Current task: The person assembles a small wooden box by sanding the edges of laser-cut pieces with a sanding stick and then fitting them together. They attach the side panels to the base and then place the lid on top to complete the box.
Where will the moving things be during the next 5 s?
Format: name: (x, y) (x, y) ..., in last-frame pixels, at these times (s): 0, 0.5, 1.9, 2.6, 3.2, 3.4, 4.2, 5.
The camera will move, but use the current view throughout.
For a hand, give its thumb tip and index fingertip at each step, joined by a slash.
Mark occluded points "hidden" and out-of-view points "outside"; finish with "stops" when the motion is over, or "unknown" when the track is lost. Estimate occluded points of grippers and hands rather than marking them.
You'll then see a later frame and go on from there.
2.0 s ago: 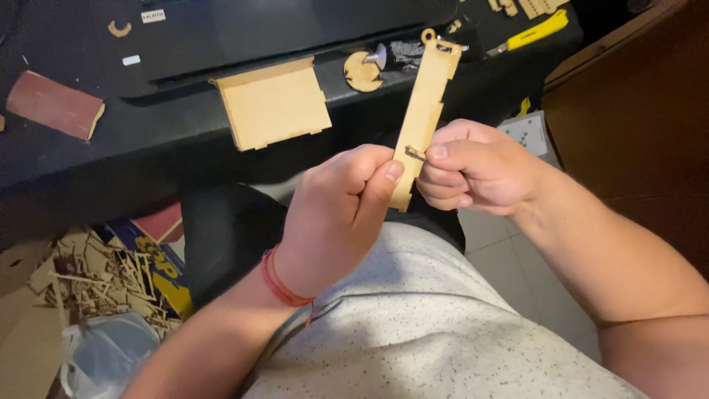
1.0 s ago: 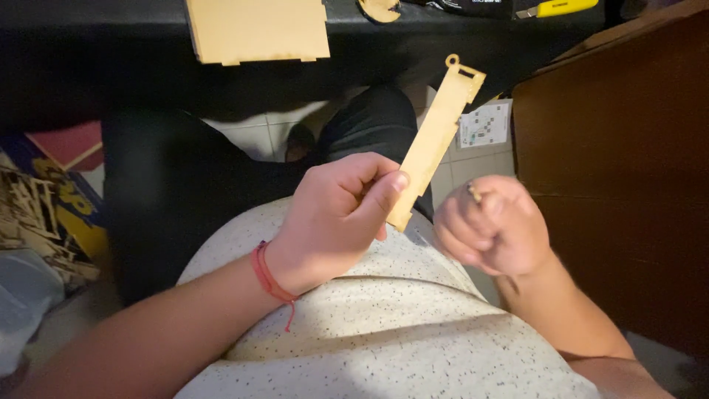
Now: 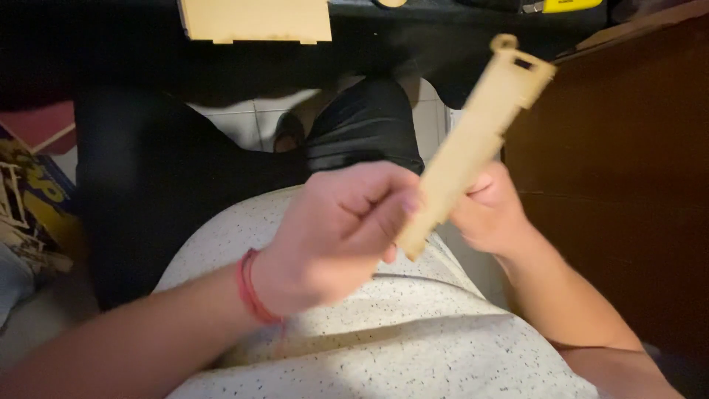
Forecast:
narrow wooden side panel with ring: (474, 153) (433, 150) (443, 147) (446, 147) (443, 153) (414, 128) (371, 130) (339, 148)
small thin wooden stick: (431, 184) (429, 182) (447, 196) (423, 214) (442, 189) (459, 197) (477, 155) (453, 36)
left hand: (417, 199)/(423, 223) (403, 186)/(402, 216) (414, 179)/(418, 208) (407, 178)/(408, 211) (405, 184)/(396, 220) (397, 172)/(403, 192) (393, 173)/(390, 177) (370, 175)/(357, 167)
right hand: (430, 191)/(453, 215) (433, 186)/(437, 183) (443, 197)/(448, 204) (421, 219)/(432, 221) (449, 186)/(452, 180) (460, 194)/(464, 195) (465, 158)/(459, 159) (453, 56)/(453, 55)

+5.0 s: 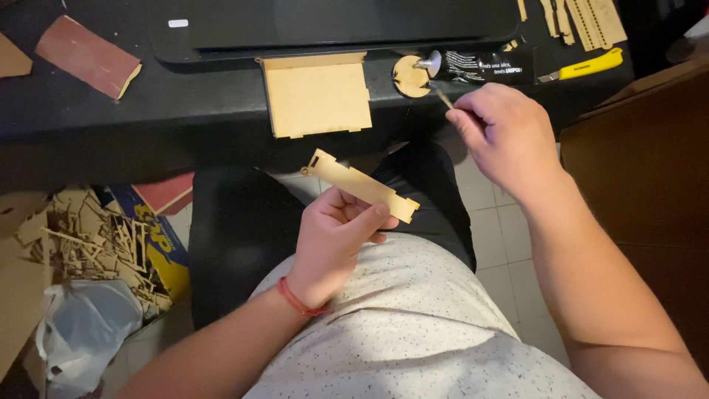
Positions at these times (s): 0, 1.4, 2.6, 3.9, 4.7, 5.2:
narrow wooden side panel with ring: (361, 187) (362, 197) (344, 172) (445, 185) (516, 102) (524, 118)
small thin wooden stick: (444, 99) (452, 81) stops
wooden box base with attached walls: (317, 96) (317, 96) (317, 96) (344, 78) (410, 89) (450, 107)
left hand: (386, 207)/(377, 202) (387, 220)/(375, 212) (366, 179)/(364, 193) (309, 143)/(302, 179) (396, 195)/(336, 164) (398, 205)/(345, 164)
right hand: (455, 112)/(456, 111) (389, 178)/(386, 151) (369, 185)/(367, 173) (458, 181)/(449, 183) (499, 119)/(530, 99) (501, 138)/(517, 106)

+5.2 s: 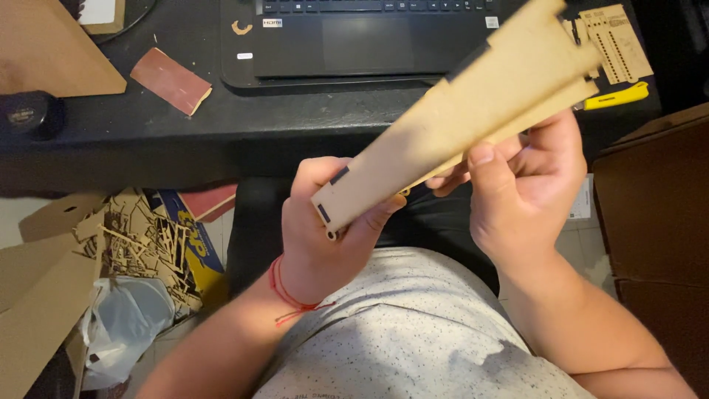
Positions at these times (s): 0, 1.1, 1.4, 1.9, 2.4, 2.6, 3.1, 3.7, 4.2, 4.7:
narrow wooden side panel with ring: (504, 131) (476, 138) (474, 143) (470, 146) (471, 150) (471, 150) (424, 188) (414, 204) (419, 196) (425, 193)
wooden box base with attached walls: (449, 124) (409, 149) (407, 154) (408, 154) (415, 159) (405, 171) (393, 192) (370, 215) (373, 205) (377, 209)
left hand: (396, 205)/(351, 168) (399, 211)/(376, 178) (402, 209)/(387, 185) (404, 216)/(388, 191) (411, 216)/(396, 190) (407, 229)/(371, 209) (382, 246)/(388, 197) (369, 213)/(373, 206) (376, 216)/(374, 206) (383, 227)/(379, 196)
right hand: (481, 146)/(502, 122) (468, 155)/(460, 170) (464, 163)/(457, 172) (463, 169)/(467, 188) (459, 171)/(478, 196) (460, 171)/(468, 189) (427, 199)/(439, 214) (411, 215)/(421, 225) (409, 207)/(423, 221) (415, 205)/(428, 219)

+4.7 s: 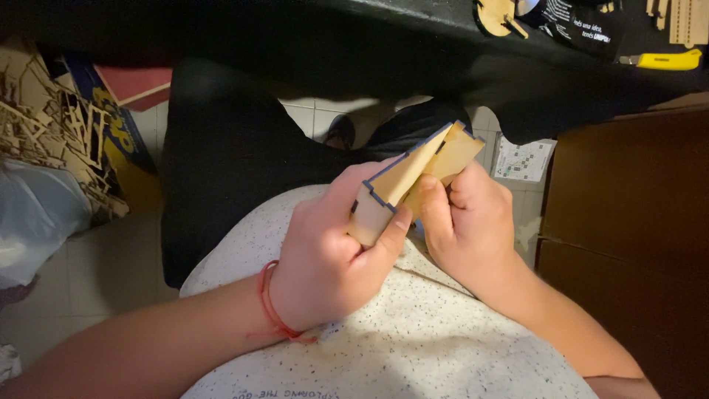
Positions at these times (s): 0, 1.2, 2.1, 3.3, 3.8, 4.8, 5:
narrow wooden side panel with ring: (448, 164) (457, 166) (452, 172) (442, 156) (437, 160) (462, 208) (470, 221)
wooden box base with attached walls: (399, 183) (385, 185) (389, 186) (389, 164) (385, 163) (409, 188) (414, 202)
left hand: (402, 209)/(402, 164) (372, 172)/(381, 142) (376, 180)/(376, 169) (386, 152)/(395, 137) (368, 114)/(381, 115) (391, 137)/(406, 125) (422, 140)/(447, 173)
right hand: (432, 177)/(442, 196) (453, 170)/(476, 204) (446, 187)/(482, 216) (449, 178)/(435, 186) (446, 172)/(443, 195) (451, 253)/(454, 143) (469, 244)/(451, 171)

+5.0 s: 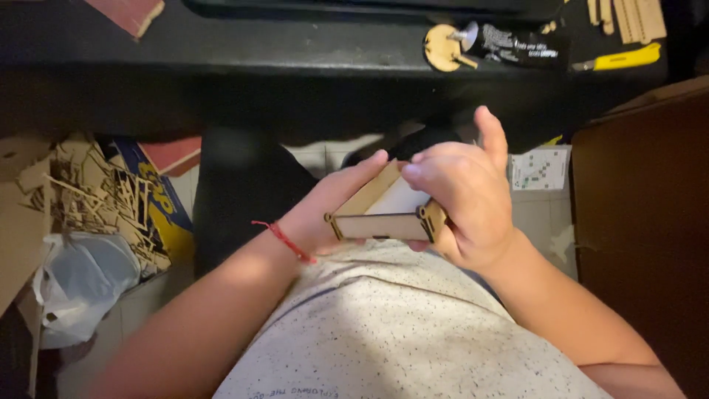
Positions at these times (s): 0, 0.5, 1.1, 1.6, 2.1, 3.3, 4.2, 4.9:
narrow wooden side panel with ring: (434, 215) (418, 180) (409, 180) (462, 177) (459, 193) hidden hidden hidden
wooden box base with attached walls: (385, 206) (384, 167) (399, 155) (419, 237) (465, 269) (438, 260) (446, 278) (459, 273)
left hand: (387, 155)/(417, 181) (407, 208)/(394, 197) (395, 201)/(397, 190) (399, 190)/(410, 155) (451, 188)/(443, 208) (476, 359)/(469, 173) (458, 346)/(469, 198) (467, 338)/(490, 199)
right hand: (421, 229)/(408, 176) (409, 194)/(415, 133) (393, 181)/(409, 133) (457, 195)/(415, 172) (481, 203)/(406, 240) (497, 191)/(466, 171) (477, 203)/(482, 208) (500, 239)/(487, 215)

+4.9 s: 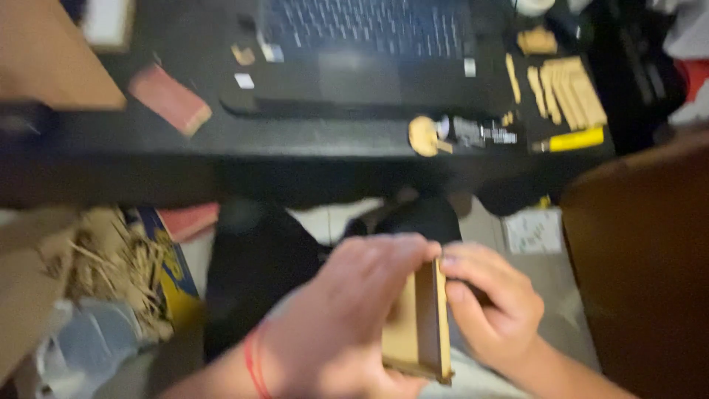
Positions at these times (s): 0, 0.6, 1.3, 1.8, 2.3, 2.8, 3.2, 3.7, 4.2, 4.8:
narrow wooden side panel with ring: hidden hidden (416, 195) (423, 206) (413, 224) (422, 222) (404, 196) (429, 209) (419, 198) (366, 171)
wooden box base with attached walls: (417, 319) (422, 334) (413, 246) (422, 258) (439, 276) (452, 279) (457, 243) (447, 243) (436, 238) (401, 225)
left hand: (425, 380)/(427, 251) outside/(451, 276) (380, 311)/(357, 166) (382, 316)/(351, 168) (370, 254)/(375, 215) (376, 238)/(382, 217) (399, 232)/(415, 197) (411, 244)/(410, 196) (397, 235)/(404, 187) (362, 202)/(358, 158)
right hand: (453, 290)/(443, 269) (451, 278)/(447, 278) (465, 255)/(468, 190) (460, 320)/(524, 181) (498, 323)/(465, 218) (522, 320)/(473, 212) (471, 278)/(383, 256) (448, 240)/(477, 218) (448, 235)/(477, 210) (439, 231)/(445, 182)

